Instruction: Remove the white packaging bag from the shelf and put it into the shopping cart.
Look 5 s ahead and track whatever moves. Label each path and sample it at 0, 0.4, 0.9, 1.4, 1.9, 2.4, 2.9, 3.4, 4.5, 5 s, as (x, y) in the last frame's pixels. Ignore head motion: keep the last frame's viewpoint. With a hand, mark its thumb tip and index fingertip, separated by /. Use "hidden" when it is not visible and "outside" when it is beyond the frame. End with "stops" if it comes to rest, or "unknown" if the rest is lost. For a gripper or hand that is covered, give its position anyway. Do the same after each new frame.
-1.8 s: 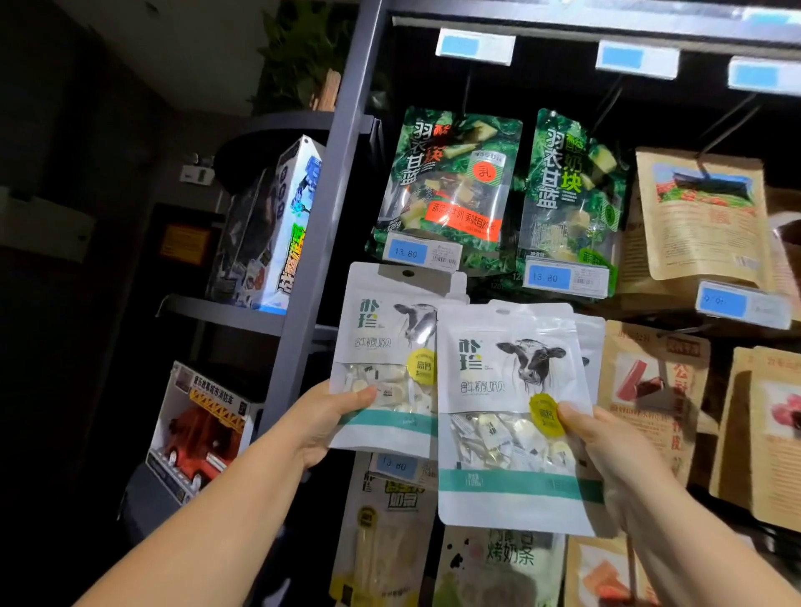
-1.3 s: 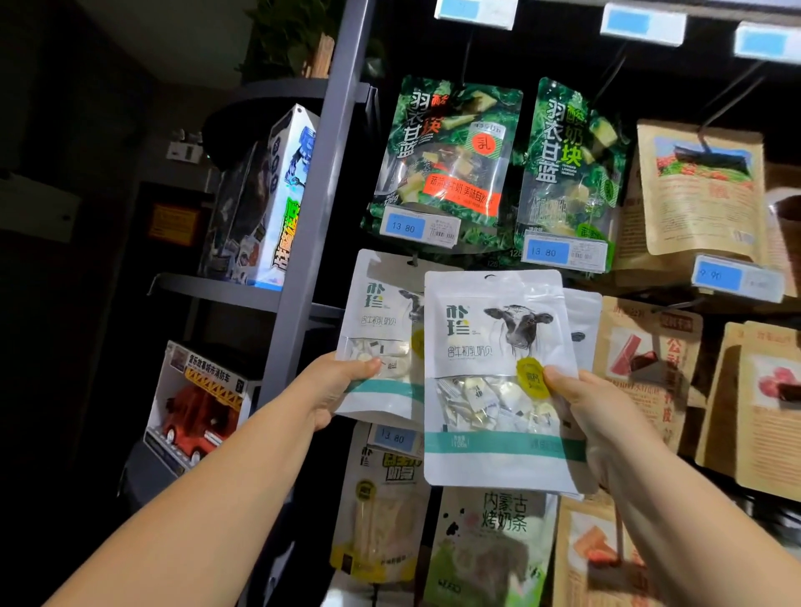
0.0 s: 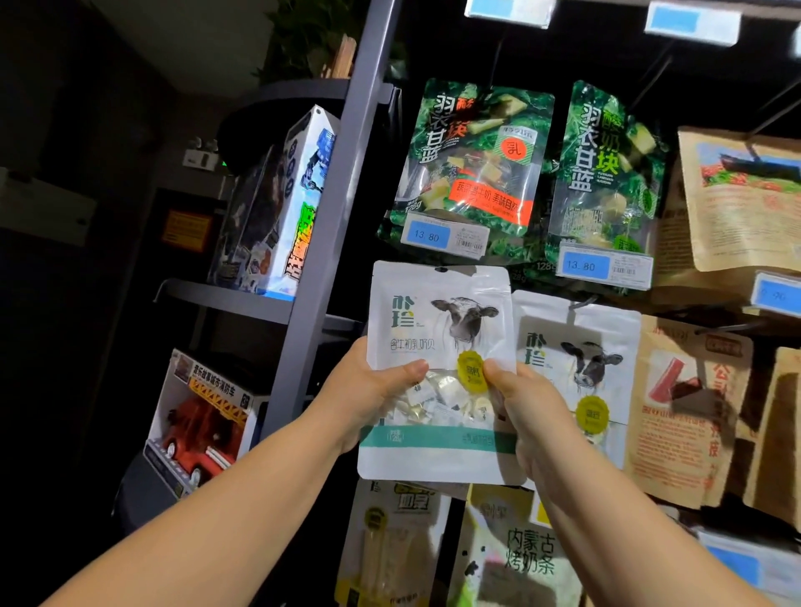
white milk candy bag with cow picture: (441, 373) (441, 366) (427, 362) (425, 361) (419, 354) stops
left hand: (434, 369)/(418, 343) (426, 362)/(417, 341) (414, 353)/(409, 341) (406, 363)/(374, 343) (445, 384)/(433, 358) outside unknown
right hand: (482, 364)/(471, 364) (480, 358)/(475, 362) (455, 361)/(464, 379) (431, 386)/(472, 368) (473, 405)/(484, 377) outside unknown

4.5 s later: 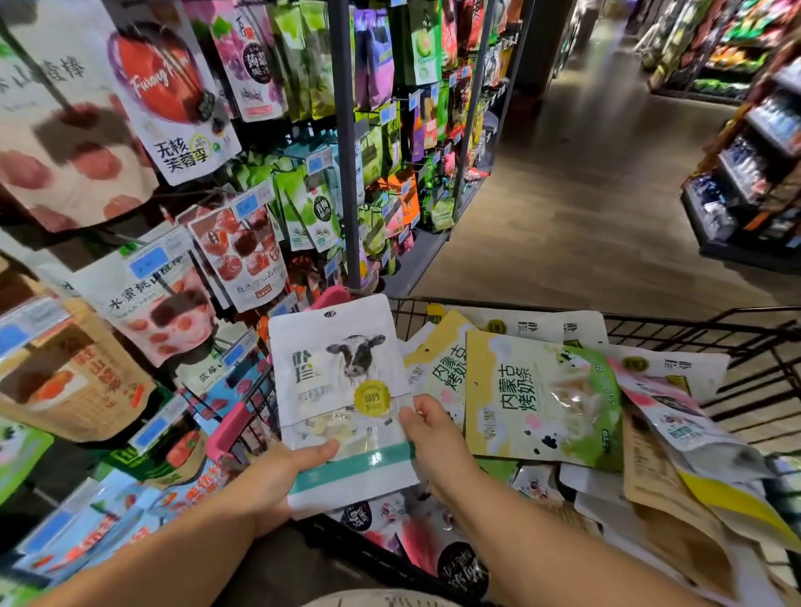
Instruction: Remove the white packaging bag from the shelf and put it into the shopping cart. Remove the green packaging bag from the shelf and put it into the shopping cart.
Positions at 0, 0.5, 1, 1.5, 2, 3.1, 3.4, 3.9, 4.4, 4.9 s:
white milk candy bag with cow picture: (344, 403) (292, 379) (26, 287) outside hidden hidden hidden hidden hidden hidden
left hand: (343, 460)/(349, 439) (290, 449)/(296, 403) outside unknown
right hand: (401, 408)/(408, 424) (323, 404)/(336, 381) (24, 332)/(32, 273) unknown

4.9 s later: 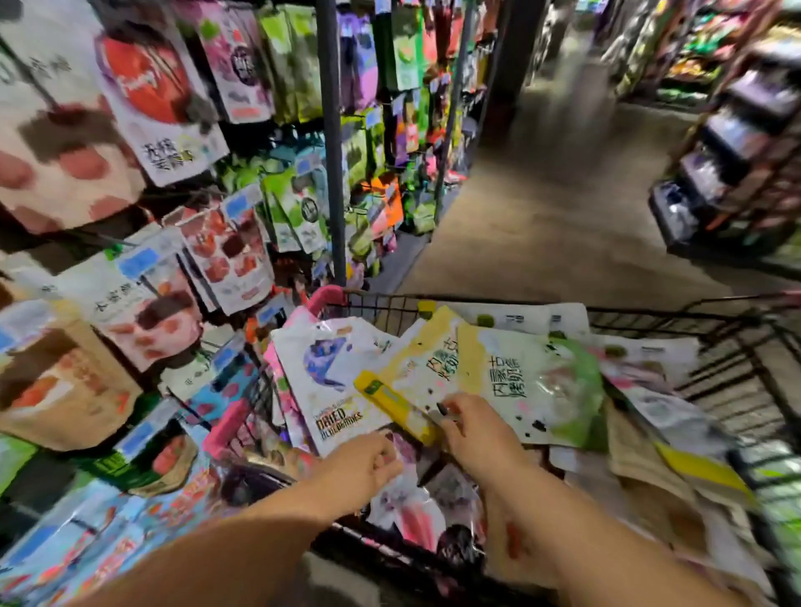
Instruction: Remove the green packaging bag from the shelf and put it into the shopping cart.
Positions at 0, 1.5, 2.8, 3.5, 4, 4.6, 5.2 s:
green and yellow baked milk stick bag: (531, 383) (509, 378) (420, 369) (292, 383) (277, 401) (281, 403) (234, 380)
green and yellow baked milk stick bag: (428, 365) (428, 365) hidden (465, 378) (455, 391) (443, 393) (427, 354)
left hand: (402, 462)/(391, 468) (408, 454)/(400, 467) (419, 439)/(403, 449) (293, 410)/(300, 451) (277, 429)/(281, 468) (275, 423)/(277, 445) (237, 414)/(237, 445)
right hand: (441, 414)/(442, 405) (529, 390)/(583, 386) (453, 380)/(449, 377) (426, 372)/(426, 395) (489, 372)/(511, 369) (457, 401)/(489, 404) (454, 364)/(456, 359)

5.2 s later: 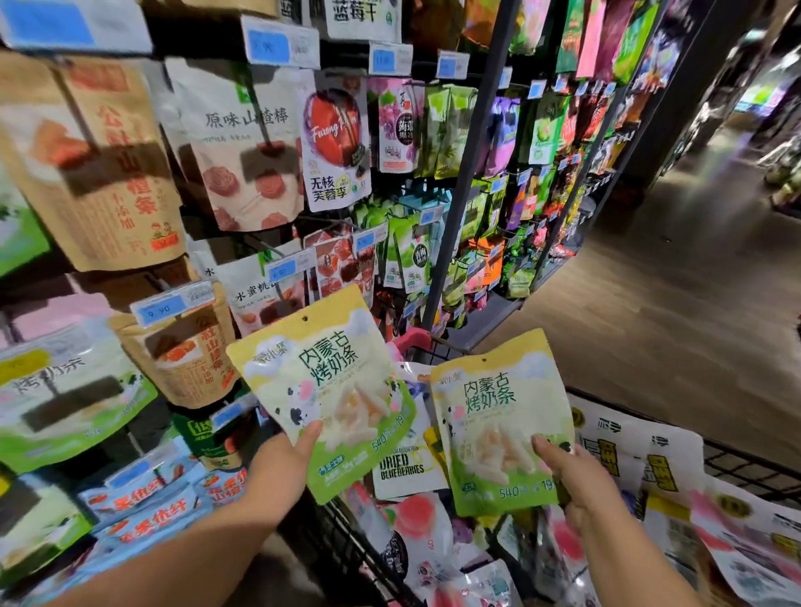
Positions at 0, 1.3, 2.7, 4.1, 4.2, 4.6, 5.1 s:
green and yellow baked milk stick bag: (325, 390) outside outside outside outside outside outside
green and yellow baked milk stick bag: (503, 423) (135, 241) outside outside outside outside hidden
left hand: (314, 421)/(305, 450) outside unknown
right hand: (528, 443)/(530, 438) (207, 229)/(219, 228) (26, 249)/outside outside/(8, 241) (4, 235)/(24, 246) outside outside

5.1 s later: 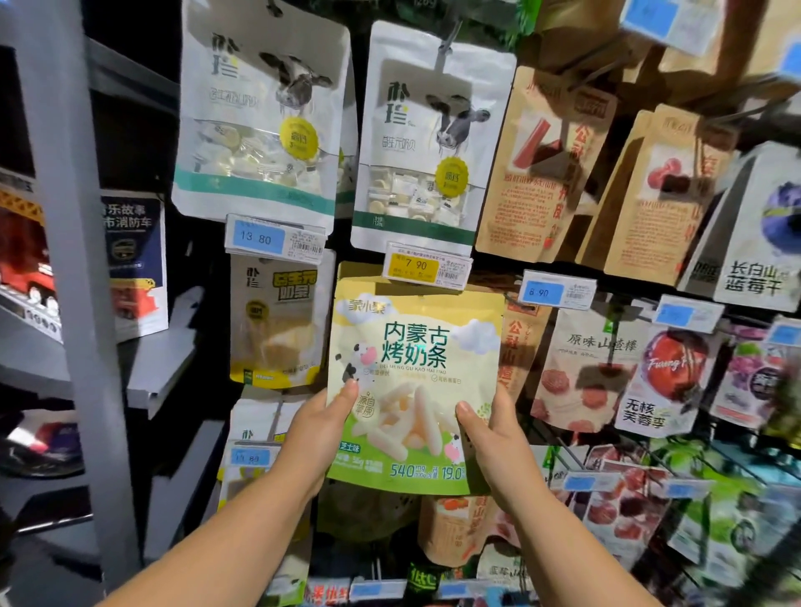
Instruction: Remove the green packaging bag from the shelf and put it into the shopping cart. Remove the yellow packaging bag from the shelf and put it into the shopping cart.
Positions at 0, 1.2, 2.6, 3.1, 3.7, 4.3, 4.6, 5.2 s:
green and yellow baked milk stick bag: (413, 386) (397, 358) hidden hidden hidden hidden hidden hidden
left hand: (353, 377)/(360, 374) (354, 343)/(358, 346) outside outside outside outside outside outside
right hand: (457, 404)/(471, 370) (435, 368)/(445, 357) outside outside unknown

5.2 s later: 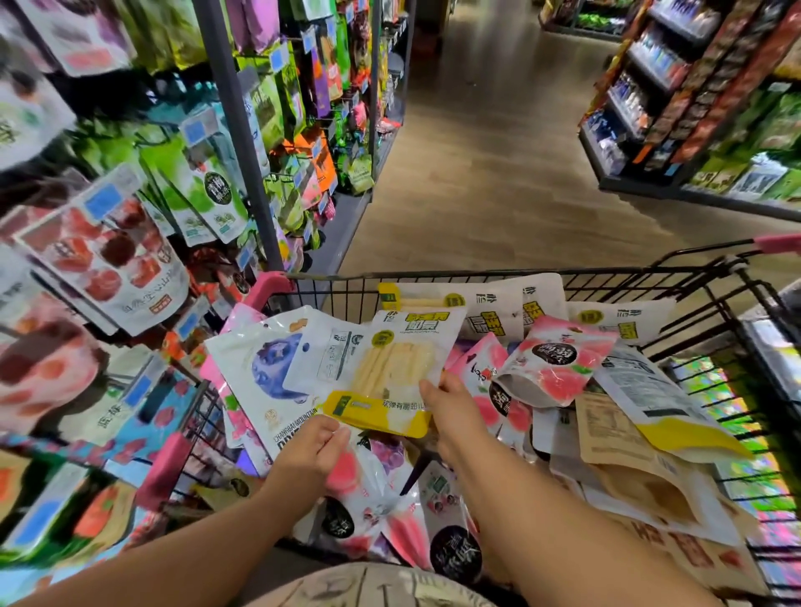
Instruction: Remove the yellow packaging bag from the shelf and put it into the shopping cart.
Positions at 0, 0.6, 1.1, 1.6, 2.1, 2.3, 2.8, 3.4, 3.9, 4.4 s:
white and yellow milk stick bag: (398, 369) (452, 352) (495, 390) (495, 397) (491, 386) (490, 387) (485, 382) (428, 330) (202, 378) outside
white and yellow milk stick bag: (653, 400) (653, 400) (657, 389) (648, 385) (673, 395) (648, 386) (648, 384) (606, 256) (298, 309) outside
left hand: (350, 430)/(342, 436) (454, 411)/(457, 400) (509, 421)/(505, 413) (518, 425)/(497, 414) (518, 421)/(500, 402) (502, 416)/(500, 402) (506, 410)/(489, 392) (460, 354)/(444, 342) (241, 383)/(241, 389) outside
right hand: (419, 384)/(417, 384) (507, 381)/(499, 380) (619, 399)/(652, 388) (630, 407)/(650, 394) (745, 399)/(713, 399) (627, 404)/(649, 396) (634, 404)/(633, 389) (650, 277)/(624, 290) (356, 302)/(337, 312) outside

